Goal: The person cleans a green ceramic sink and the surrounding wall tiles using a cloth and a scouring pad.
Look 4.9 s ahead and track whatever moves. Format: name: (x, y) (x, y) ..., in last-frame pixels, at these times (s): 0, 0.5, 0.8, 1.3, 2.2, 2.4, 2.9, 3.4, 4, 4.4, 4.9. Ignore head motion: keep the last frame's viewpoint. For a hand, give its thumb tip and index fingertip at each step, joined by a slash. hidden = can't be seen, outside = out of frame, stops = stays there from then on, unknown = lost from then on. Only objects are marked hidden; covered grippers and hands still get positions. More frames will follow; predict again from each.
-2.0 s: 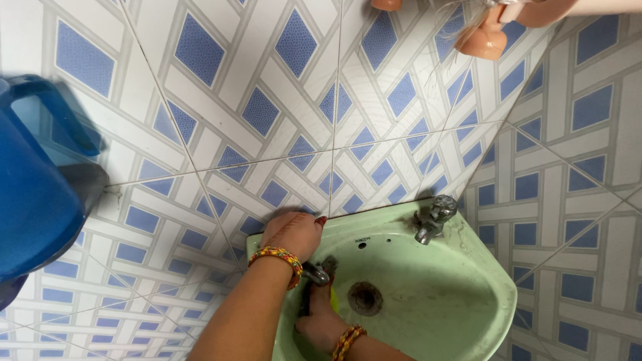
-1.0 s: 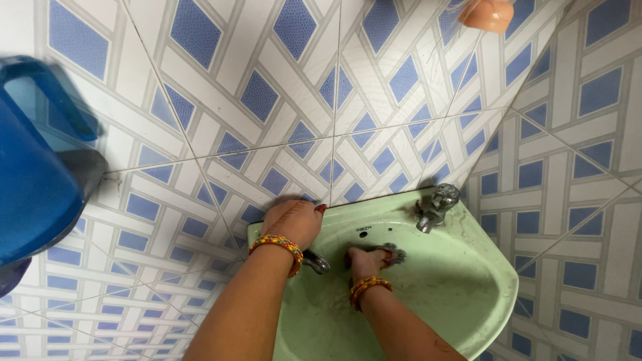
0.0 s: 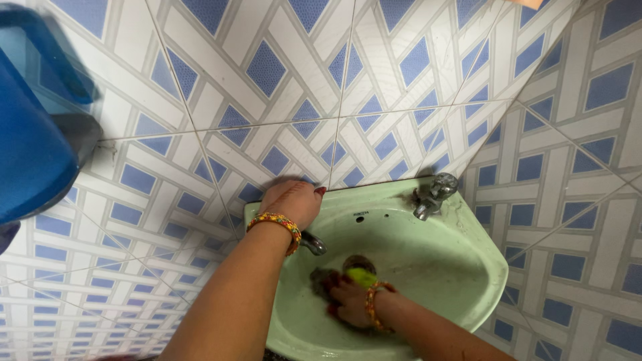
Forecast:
grey scouring pad with yellow-green cloth: (339, 282) (328, 310) (328, 310) (328, 310) (328, 310) (328, 310) (312, 307) (310, 294) (412, 287) (310, 288) (318, 285)
right hand: (327, 312)/(330, 293) (334, 282)/(331, 278) (366, 291)/(356, 280) (358, 285)/(351, 273) (512, 313)/(523, 317) (456, 284)/(461, 285) (320, 319)/(309, 306) (313, 315)/(312, 301) (415, 315)/(418, 300) (317, 306)/(312, 297) (325, 304)/(316, 293)

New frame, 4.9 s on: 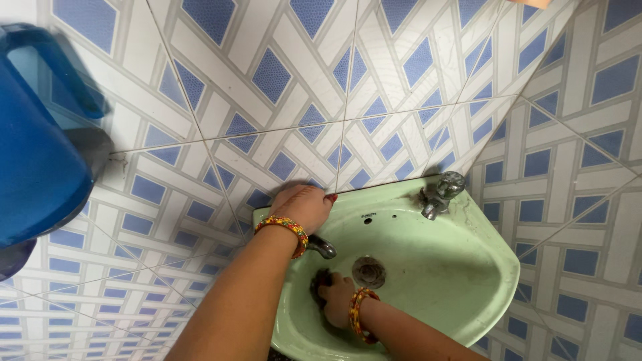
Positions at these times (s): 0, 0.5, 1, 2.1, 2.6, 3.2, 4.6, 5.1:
grey scouring pad with yellow-green cloth: (324, 287) (313, 292) (292, 287) (287, 224) (281, 232) (269, 250) (434, 343) (468, 252)
left hand: (330, 196)/(317, 207) (334, 201)/(324, 210) (334, 195)/(326, 221) (290, 240)/(265, 236) (281, 259)/(303, 262) (232, 233)/(235, 231) (324, 215)/(314, 215) (323, 200)/(309, 204)
right hand: (332, 305)/(322, 295) (310, 297)/(313, 276) (301, 318)/(294, 289) (281, 234)/(293, 218) (249, 249)/(269, 209) (242, 272)/(251, 233) (428, 349)/(433, 327) (465, 264)/(493, 248)

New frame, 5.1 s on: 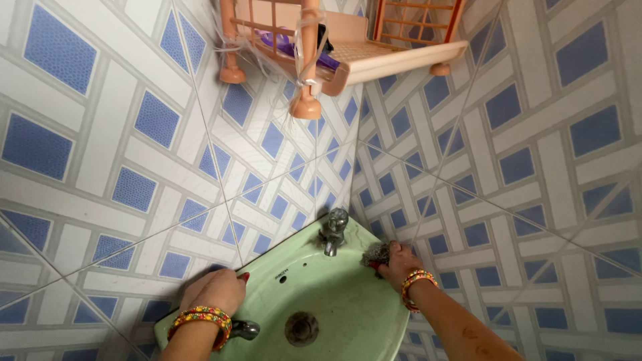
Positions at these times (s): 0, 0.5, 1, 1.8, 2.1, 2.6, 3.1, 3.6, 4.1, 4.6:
grey scouring pad with yellow-green cloth: (379, 257) (357, 230) (356, 227) (333, 219) (335, 203) (315, 168) (296, 236) (283, 256) (260, 277) (273, 299)
left hand: (241, 275)/(229, 284) (242, 272)/(238, 279) (238, 270)/(231, 281) (243, 262)/(237, 274) (246, 264)/(241, 275) (249, 268)/(242, 282) (240, 254)/(237, 267) (237, 256)/(232, 270) (234, 257)/(232, 264) (236, 253)/(234, 265)
right hand: (380, 268)/(394, 245) (353, 232)/(361, 223) (354, 232)/(365, 237) (334, 229)/(339, 205) (333, 201)/(342, 204) (300, 163)/(327, 156) (286, 253)/(293, 220) (275, 280)/(264, 254) (261, 308)/(245, 287) (271, 313)/(273, 294)

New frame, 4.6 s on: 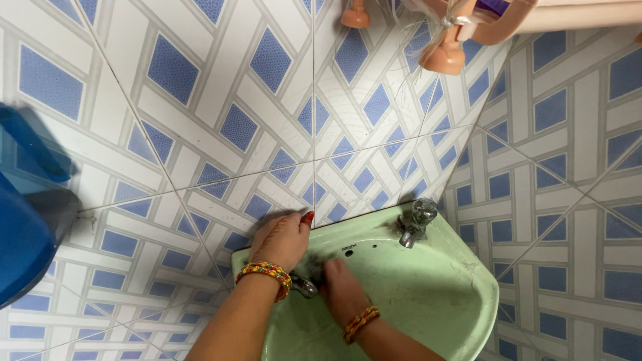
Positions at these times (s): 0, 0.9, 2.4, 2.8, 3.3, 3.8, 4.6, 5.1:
grey scouring pad with yellow-green cloth: (326, 271) (341, 341) (363, 281) (380, 312) (433, 288) (351, 356) (438, 333) (387, 316)
right hand: (321, 284)/(327, 266) (352, 352)/(346, 337) (353, 300)/(346, 295) (361, 320)/(360, 307) (417, 300)/(410, 284) outside/(339, 351) (411, 334)/(409, 326) (381, 327)/(384, 328)

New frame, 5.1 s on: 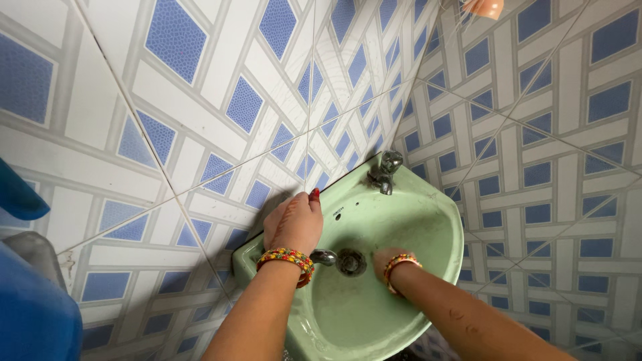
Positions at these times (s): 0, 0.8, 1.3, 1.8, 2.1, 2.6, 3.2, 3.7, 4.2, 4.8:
grey scouring pad with yellow-green cloth: (386, 261) (362, 265) (357, 258) (355, 257) (358, 297) (346, 302) (335, 306) (335, 273) (331, 279) (423, 232)
right hand: (385, 272)/(386, 272) (348, 271)/(347, 273) (344, 267)/(339, 261) (346, 267)/(342, 265) (371, 292)/(356, 296) (362, 294)/(340, 300) (348, 301)/(333, 304) (331, 271)/(318, 266) (341, 281)/(315, 268) (401, 245)/(399, 243)

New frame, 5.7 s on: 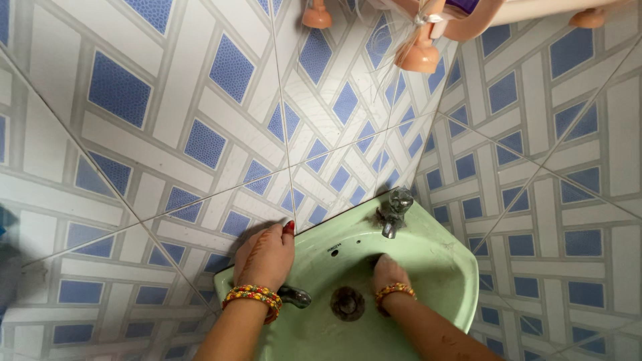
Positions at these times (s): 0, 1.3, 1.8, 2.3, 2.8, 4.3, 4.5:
grey scouring pad with yellow-green cloth: (381, 264) (366, 205) (361, 206) (349, 230) (377, 231) (417, 225) (426, 230)
right hand: (381, 264)/(383, 262) (350, 210)/(354, 193) (341, 225)/(333, 210) (337, 242)/(337, 223) (359, 247)/(367, 232) (419, 210)/(415, 210) (429, 216)/(430, 216)

